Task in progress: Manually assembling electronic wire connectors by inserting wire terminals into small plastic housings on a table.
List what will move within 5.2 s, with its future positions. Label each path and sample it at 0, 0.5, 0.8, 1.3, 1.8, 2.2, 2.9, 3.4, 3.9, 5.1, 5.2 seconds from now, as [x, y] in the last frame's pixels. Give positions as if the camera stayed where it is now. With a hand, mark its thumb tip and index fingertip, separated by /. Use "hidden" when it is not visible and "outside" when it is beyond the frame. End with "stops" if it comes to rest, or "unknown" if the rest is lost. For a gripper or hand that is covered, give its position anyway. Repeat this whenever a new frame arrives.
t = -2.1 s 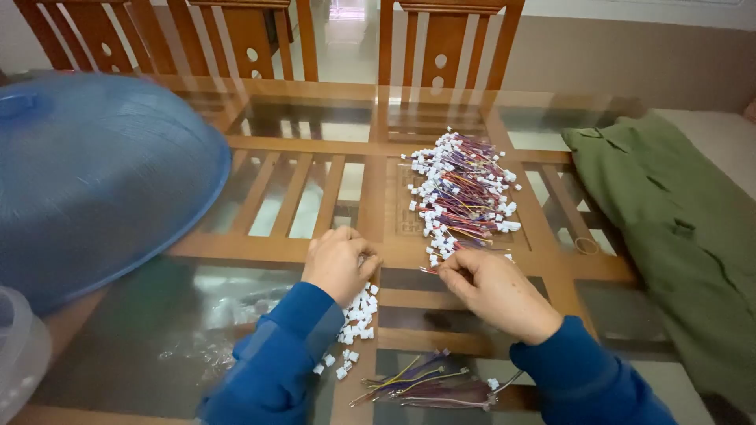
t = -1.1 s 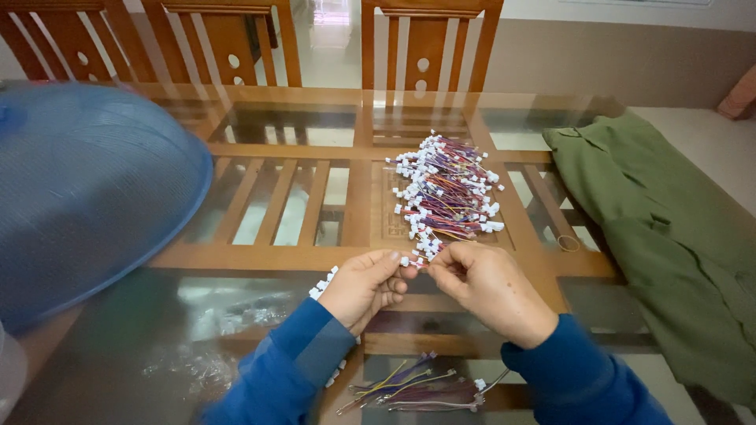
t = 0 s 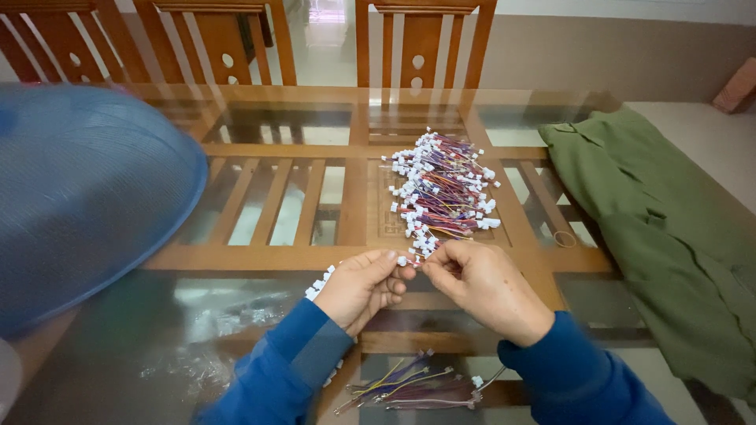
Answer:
small white connector housing: [402, 261] [405, 267] [404, 265] [408, 265] [427, 264] [427, 264] [427, 264] hidden hidden hidden hidden
yellow wire lead: [378, 382] [378, 382] [378, 382] [378, 382] [378, 382] [378, 382] [384, 335] [408, 276] [415, 286] [418, 264] [417, 265]
left hand: [394, 253]/[411, 257] [401, 258]/[412, 263] [398, 256]/[412, 263] [403, 259]/[413, 266] [345, 256]/[344, 249] [367, 288]/[365, 275] [373, 273]/[361, 278] [393, 276]/[396, 266] [390, 271]/[393, 263] [400, 272]/[402, 250] [400, 272]/[400, 251]
right hand: [431, 270]/[431, 276] [432, 273]/[434, 279] [430, 272]/[432, 281] [426, 272]/[427, 280] [436, 270]/[430, 258] [383, 370]/[392, 367] [413, 336]/[417, 342] [433, 289]/[435, 290] [432, 315]/[422, 293] [433, 267]/[432, 271] [433, 268]/[432, 273]

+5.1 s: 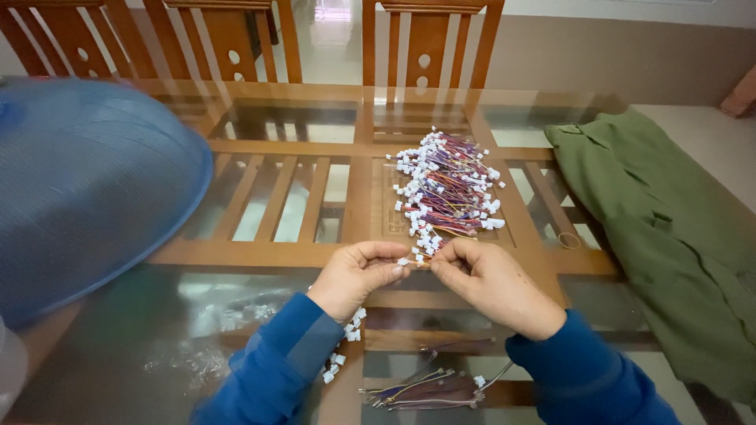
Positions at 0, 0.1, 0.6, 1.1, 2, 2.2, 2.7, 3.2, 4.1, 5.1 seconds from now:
yellow wire lead: [422, 263] [421, 264] [422, 266] [422, 267] [448, 264] [454, 263] [454, 263] hidden hidden hidden
small white connector housing: [403, 262] [402, 262] [405, 265] [407, 267] [427, 264] [431, 263] [431, 263] hidden hidden hidden
purple wire lead: [456, 345] [456, 345] [456, 345] [456, 345] [456, 345] [434, 348] [428, 322] [415, 282] [420, 265] [421, 263]
left hand: [404, 270]/[406, 249] [404, 271]/[404, 249] [410, 273]/[408, 253] [413, 274]/[411, 252] [390, 260]/[399, 242] [390, 263]/[400, 243] [346, 254]/[346, 245] [369, 265]/[369, 264] [400, 258]/[406, 247] [401, 258]/[406, 250]
right hand: [437, 266]/[436, 270] [437, 267]/[436, 272] [439, 271]/[436, 275] [439, 269]/[438, 277] [427, 292]/[424, 286] [440, 344]/[443, 335] [443, 315]/[450, 317] [427, 284]/[429, 289] [431, 266]/[431, 269] [436, 263]/[436, 273]

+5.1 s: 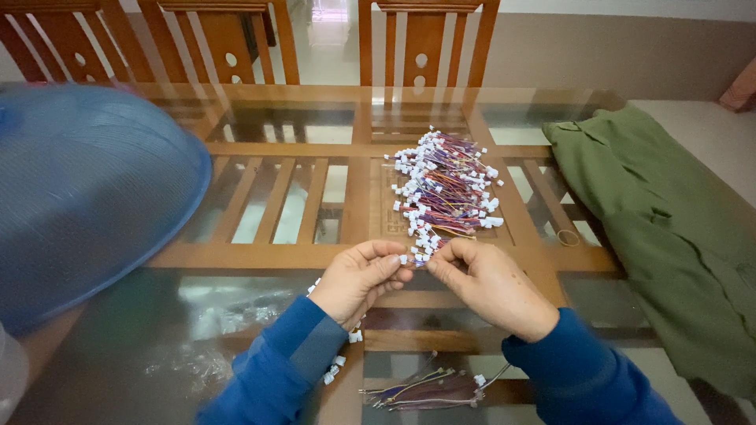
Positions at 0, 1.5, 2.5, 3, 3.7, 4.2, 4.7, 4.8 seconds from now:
purple wire lead: [419, 263] [420, 267] [461, 274] [461, 274] hidden hidden hidden hidden
small white connector housing: [403, 259] [412, 268] [444, 277] [444, 277] hidden hidden hidden hidden
tan wire lead: hidden hidden hidden hidden [411, 293] [409, 291] [413, 279] [415, 274]
small white connector housing: hidden hidden hidden hidden hidden [359, 293] [383, 262] [387, 258]
left hand: [400, 259]/[405, 250] [410, 267]/[413, 255] [360, 276]/[355, 278] [360, 279]/[343, 280] [347, 286]/[350, 282] [359, 288]/[363, 290] [380, 262]/[387, 249] [383, 260]/[397, 244]
right hand: [435, 263]/[435, 273] [432, 271]/[434, 278] [401, 407]/[404, 385] [406, 341]/[413, 346] [418, 295]/[424, 299] [418, 292]/[422, 298] [426, 282]/[427, 285] [429, 279]/[429, 281]

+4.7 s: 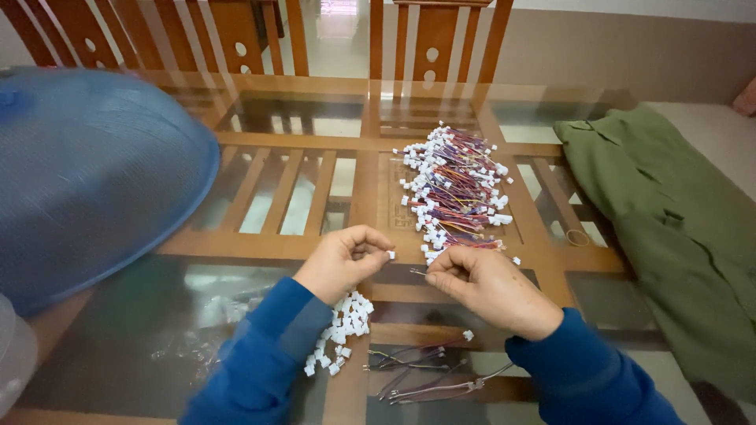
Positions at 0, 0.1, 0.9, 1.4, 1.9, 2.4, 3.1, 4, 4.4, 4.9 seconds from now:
tan wire lead: [421, 273] [422, 268] [427, 264] [447, 281] [455, 287] [452, 289] [423, 260] stops
small white connector housing: [391, 255] [395, 251] hidden hidden hidden hidden [410, 251] [412, 252] [414, 254] [417, 258]
left hand: [388, 255]/[395, 242] [391, 253]/[405, 237] [416, 258]/[419, 255] [418, 257]/[423, 253] [417, 258]/[423, 256] [407, 252]/[420, 244] [407, 253]/[415, 240] [405, 245]/[415, 246] [410, 247]/[416, 248] [412, 255]/[418, 254]
right hand: [434, 277]/[434, 279] [436, 273]/[437, 276] [439, 259]/[438, 274] [434, 257]/[435, 282] [434, 257]/[428, 283] [432, 259]/[428, 278] [436, 265]/[435, 274] stops

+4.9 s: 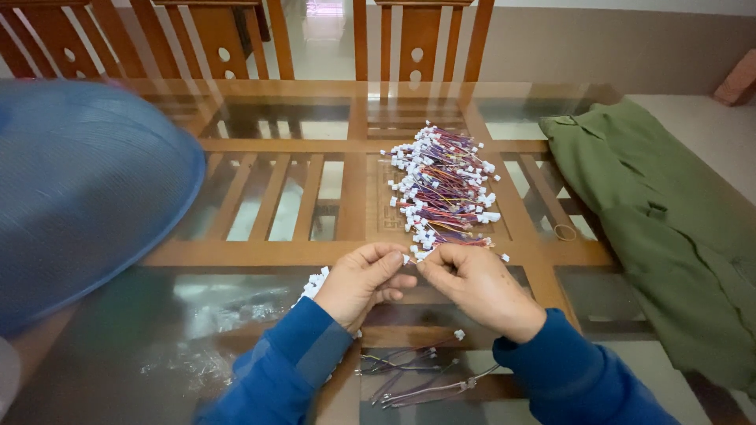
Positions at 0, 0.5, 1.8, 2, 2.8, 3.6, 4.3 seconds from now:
mauve wire lead: hidden hidden [396, 309] [402, 274] [412, 266] [413, 263] [411, 258]
dark purple wire lead: [402, 355] [402, 355] [393, 336] [371, 288] [383, 346] stops
left hand: [400, 256]/[407, 255] [404, 254]/[408, 249] [366, 267]/[350, 273] [381, 260]/[375, 262] [397, 276]/[406, 267] [403, 264]/[409, 262] [399, 253]/[401, 243]
right hand: [423, 266]/[424, 278] [423, 262]/[423, 273] [418, 312]/[423, 320] [420, 282]/[429, 288] [437, 265]/[434, 267] [419, 265]/[414, 261] [427, 264]/[426, 273]

